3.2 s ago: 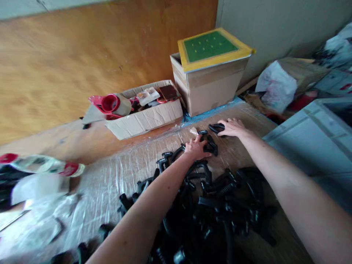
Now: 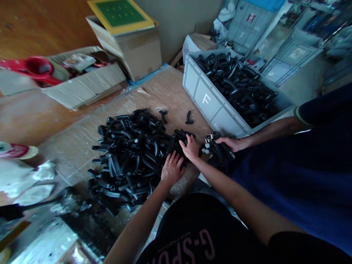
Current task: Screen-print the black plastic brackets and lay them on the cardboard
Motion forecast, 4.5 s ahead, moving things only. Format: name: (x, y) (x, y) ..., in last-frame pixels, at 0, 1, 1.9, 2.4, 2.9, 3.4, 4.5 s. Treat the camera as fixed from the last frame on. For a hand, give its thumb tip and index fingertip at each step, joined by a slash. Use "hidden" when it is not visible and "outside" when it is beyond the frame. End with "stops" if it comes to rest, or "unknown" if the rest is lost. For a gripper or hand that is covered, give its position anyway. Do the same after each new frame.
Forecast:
black plastic bracket: hidden hidden hidden (175, 162) hidden outside hidden
left hand: (184, 169)/(184, 158) (160, 202)/(163, 192) (163, 250)/(166, 241) (154, 245)/(157, 234) outside/(139, 252) outside unknown
right hand: (181, 142)/(186, 135) (154, 160)/(150, 151) (196, 162)/(188, 153) (180, 158)/(174, 149) (19, 238)/(6, 217) outside outside

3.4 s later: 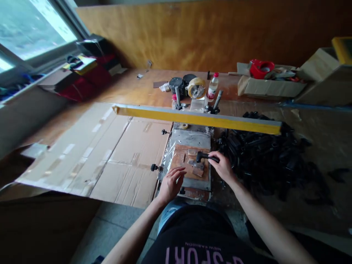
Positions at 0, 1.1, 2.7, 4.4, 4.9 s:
yellow-edged printing screen: (198, 120) (185, 159) (203, 134) (211, 112) (190, 159)
black plastic bracket: (205, 156) hidden (148, 161) stops
left hand: (182, 176)/(187, 174) (157, 146)/(163, 145) (147, 121)/(158, 125) (151, 137)/(156, 137) (155, 146)/(163, 145)
right hand: (210, 159)/(207, 158) (218, 144)/(217, 141) (225, 120)/(230, 114) (200, 161)/(193, 156) unknown

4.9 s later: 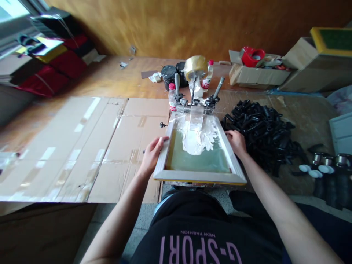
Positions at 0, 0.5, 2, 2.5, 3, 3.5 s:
yellow-edged printing screen: (198, 148) (193, 147) (201, 100) (201, 100) (201, 100) (198, 148)
small ink-covered squeegee: (196, 119) (192, 149) (197, 92) stops
black plastic bracket: hidden hidden (160, 154) (156, 156) (150, 158) (150, 158)
black plastic bracket: hidden hidden hidden (221, 140) (199, 147) hidden
left hand: (163, 138)/(168, 137) (171, 151)/(169, 145) (167, 155)/(169, 160) unknown

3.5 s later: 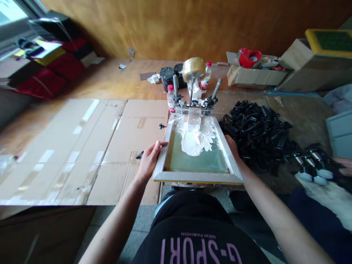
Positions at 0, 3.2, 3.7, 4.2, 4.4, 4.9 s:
yellow-edged printing screen: (196, 149) (162, 106) (162, 106) (197, 147) (194, 148) (193, 149)
small ink-covered squeegee: (194, 120) (194, 120) (194, 120) (194, 120) (194, 120) (197, 154)
black plastic bracket: hidden (224, 142) (193, 149) hidden hidden hidden
right hand: (217, 140)/(212, 138) (223, 147)/(223, 144) (197, 152)/(192, 148) (218, 135)/(215, 134) (203, 130)/(204, 119) (200, 153)/(196, 156)

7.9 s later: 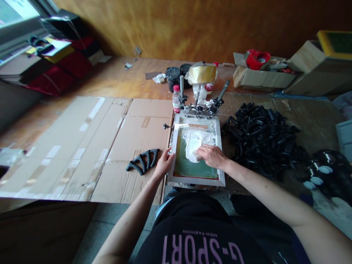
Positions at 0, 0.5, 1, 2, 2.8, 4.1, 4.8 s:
yellow-edged printing screen: (197, 150) (197, 150) (221, 117) (226, 107) (203, 149) (200, 152) (216, 104)
small ink-covered squeegee: (198, 154) (199, 154) (203, 99) stops
black plastic bracket: hidden hidden (199, 151) (131, 171) (129, 174) stops
black plastic bracket: hidden hidden hidden (233, 149) hidden hidden (182, 154)
left hand: (174, 155)/(172, 149) (174, 153)/(172, 148) (155, 108)/(169, 111) (137, 167)/(137, 179) (162, 140)/(171, 139) (166, 143)/(171, 142) (180, 160)/(187, 162)
right hand: (203, 153)/(199, 156) (199, 153)/(195, 151) (218, 134)/(220, 137) (231, 151)/(231, 148) (219, 142)/(217, 141) (213, 117)/(215, 108) (189, 157)/(191, 158)

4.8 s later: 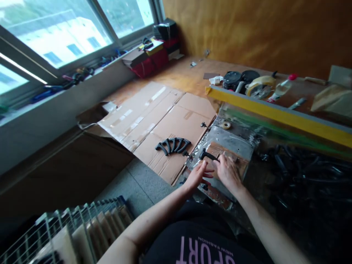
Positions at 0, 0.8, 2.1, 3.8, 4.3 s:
black plastic bracket: (186, 145) (186, 145) (195, 107) hidden hidden
black plastic bracket: (180, 144) (180, 144) (190, 103) hidden hidden
black plastic bracket: (174, 144) (174, 144) (186, 99) hidden hidden
black plastic bracket: (168, 146) (161, 135) (178, 94) hidden hidden
black plastic bracket: (162, 149) (154, 135) (173, 93) hidden hidden
black plastic bracket: (208, 155) (184, 142) (189, 150) hidden hidden
left hand: (206, 159)/(210, 165) (162, 139)/(162, 144) (186, 104)/(185, 101) unknown
right hand: (214, 161)/(216, 163) (171, 145)/(176, 142) (174, 156)/(175, 150) (288, 216)/(287, 208) (288, 215)/(291, 198)

